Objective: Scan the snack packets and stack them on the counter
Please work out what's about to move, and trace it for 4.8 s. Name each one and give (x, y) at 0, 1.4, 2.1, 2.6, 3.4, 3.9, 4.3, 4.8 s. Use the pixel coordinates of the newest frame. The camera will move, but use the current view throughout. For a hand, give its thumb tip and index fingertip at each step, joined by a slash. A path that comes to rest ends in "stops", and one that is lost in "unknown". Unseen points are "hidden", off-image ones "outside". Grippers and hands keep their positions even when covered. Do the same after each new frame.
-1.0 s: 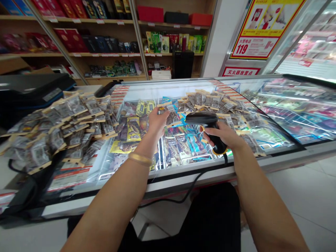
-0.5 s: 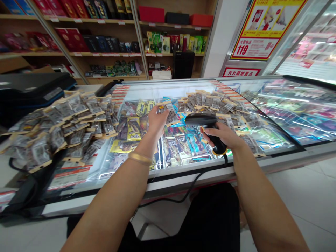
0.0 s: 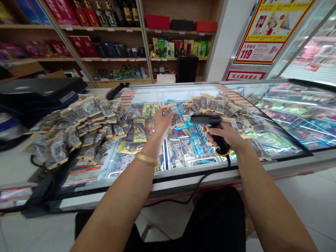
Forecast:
black and yellow barcode scanner: (212, 126) (223, 107) (226, 111) (227, 111) (221, 112) (180, 122) stops
clear snack packet with tan edges: (173, 115) (130, 125) (130, 125) (130, 125) (130, 125) hidden hidden hidden
clear snack packet with tan edges: hidden hidden (199, 122) (198, 126) (170, 113) (149, 111) stops
left hand: (172, 112)/(170, 107) (192, 118)/(189, 113) (199, 128)/(194, 116) (191, 132)/(193, 119) (171, 116)/(171, 113) (149, 115)/(150, 111) (151, 116)/(152, 112) (151, 117)/(152, 113)
right hand: (206, 130)/(205, 131) (216, 106)/(214, 109) (221, 110)/(219, 113) (221, 112)/(220, 114) (215, 113)/(213, 114) (172, 128)/(176, 129) (175, 128)/(178, 130) (175, 128)/(179, 130)

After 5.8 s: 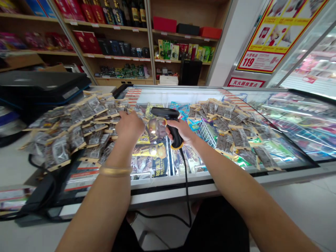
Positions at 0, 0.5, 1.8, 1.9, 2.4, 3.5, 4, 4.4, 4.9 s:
black and yellow barcode scanner: (170, 120) (188, 114) (242, 117) (241, 115) (189, 124) (188, 118) (168, 119) (188, 110) (234, 112)
clear snack packet with tan edges: hidden hidden (188, 116) (185, 117) (152, 108) (143, 107) (142, 112) (141, 115) (139, 120)
left hand: (142, 121)/(138, 117) (149, 119)/(148, 111) (187, 119)/(186, 114) (184, 120)/(184, 115) (153, 114)/(151, 109) (138, 111)/(138, 97) (135, 123)/(137, 117) (150, 110)/(151, 104) (202, 114)/(193, 113)
right hand: (164, 122)/(167, 124) (183, 113)/(181, 117) (238, 116)/(232, 117) (236, 114)/(230, 116) (181, 129)/(183, 130) (181, 123)/(181, 125) (161, 120)/(162, 124) (182, 110)/(182, 114) (230, 111)/(225, 115)

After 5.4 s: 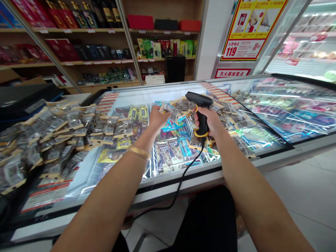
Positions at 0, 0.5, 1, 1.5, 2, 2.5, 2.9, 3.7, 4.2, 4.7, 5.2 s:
black and yellow barcode scanner: (201, 108) (190, 117) (183, 127) (183, 127) (167, 121) (126, 128) (149, 114) (220, 106) (220, 106) (161, 117) (162, 127)
clear snack packet with tan edges: (169, 111) (153, 121) (150, 123) (150, 123) (123, 117) hidden hidden (105, 127) (105, 127) hidden hidden
clear snack packet with tan edges: hidden hidden hidden hidden hidden hidden hidden (201, 110) (182, 112) (130, 116) (129, 116)
left hand: (170, 113)/(163, 109) (148, 114)/(145, 114) (150, 117)/(144, 117) (150, 118)/(145, 117) (120, 108)/(114, 103) (106, 121)/(111, 118) (109, 114)/(113, 112) (199, 108)/(192, 106) (177, 112)/(175, 112) (129, 117)/(124, 122) (128, 118)/(125, 123)
right hand: (195, 108)/(195, 111) (185, 121)/(185, 122) (178, 134)/(180, 133) (178, 134)/(181, 135) (161, 126)/(163, 127) (117, 132)/(123, 133) (141, 115)/(145, 118) (216, 105)/(214, 109) (216, 106)/(212, 108) (153, 123)/(159, 122) (154, 134)/(160, 135)

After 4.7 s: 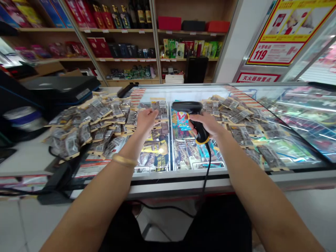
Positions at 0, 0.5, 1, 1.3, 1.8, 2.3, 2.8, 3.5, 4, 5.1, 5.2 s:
black and yellow barcode scanner: (193, 114) (192, 123) (192, 124) (193, 122) (176, 109) (172, 118) (230, 105) (247, 113) (225, 107) (190, 127) (191, 126)
clear snack packet with tan edges: hidden hidden hidden hidden hidden hidden hidden (210, 125) (165, 115) (157, 116) hidden
left hand: (159, 111)/(154, 115) (157, 111)/(154, 116) (157, 112)/(152, 117) (157, 111)/(156, 107) (133, 110)/(134, 108) (138, 112)/(141, 113) (189, 113)/(188, 109) (208, 134)/(205, 120) (166, 110)/(163, 107) (155, 110)/(152, 107) unknown
right hand: (187, 118)/(189, 119) (185, 129)/(188, 131) (184, 128)/(190, 133) (186, 127)/(189, 129) (171, 111)/(171, 114) (166, 118)/(168, 121) (224, 105)/(221, 109) (243, 112)/(238, 116) (219, 109)/(216, 111) (186, 134)/(190, 135) (186, 133)/(189, 134)

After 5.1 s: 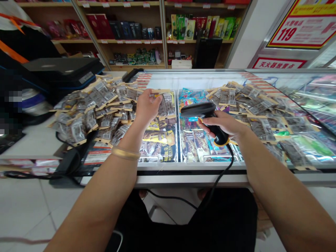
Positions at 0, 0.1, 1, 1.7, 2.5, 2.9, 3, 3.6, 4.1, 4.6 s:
black and yellow barcode scanner: (205, 116) (205, 115) (175, 102) (262, 91) (259, 98) (255, 97) (240, 93) (205, 113) (205, 113) (206, 102)
clear snack packet with tan edges: hidden hidden hidden hidden (219, 98) (195, 99) (183, 95) (164, 95) (165, 96) (146, 84)
right hand: (200, 124)/(203, 126) (200, 123)/(202, 124) (167, 100)/(171, 105) (255, 90)/(247, 95) (255, 98)/(247, 101) (249, 96)/(242, 99) (234, 95)/(229, 98) (199, 118)/(199, 119) (199, 118)/(199, 120) (199, 105)/(198, 107)

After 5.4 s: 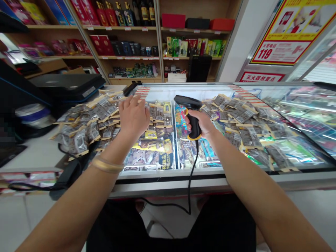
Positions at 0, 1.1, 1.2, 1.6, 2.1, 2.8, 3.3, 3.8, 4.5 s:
black and yellow barcode scanner: (191, 111) (250, 108) (250, 107) (205, 110) (201, 123) (201, 124) (200, 117) (171, 114) (242, 108)
clear snack packet with tan edges: hidden (203, 109) (196, 107) (169, 109) (167, 113) (166, 113) (164, 108) (117, 100) hidden
left hand: (149, 110)/(151, 103) (203, 117)/(195, 100) (199, 113)/(189, 98) (168, 110)/(168, 110) (165, 113)/(164, 117) (165, 114)/(163, 118) (161, 107)/(159, 103) (129, 106)/(126, 99) (197, 114)/(194, 108)
right hand: (186, 111)/(186, 113) (245, 109)/(240, 111) (243, 109)/(238, 111) (199, 115)/(199, 115) (196, 130)/(198, 131) (195, 131)/(199, 133) (195, 121)/(194, 122) (166, 116)/(169, 118) (238, 108)/(232, 110)

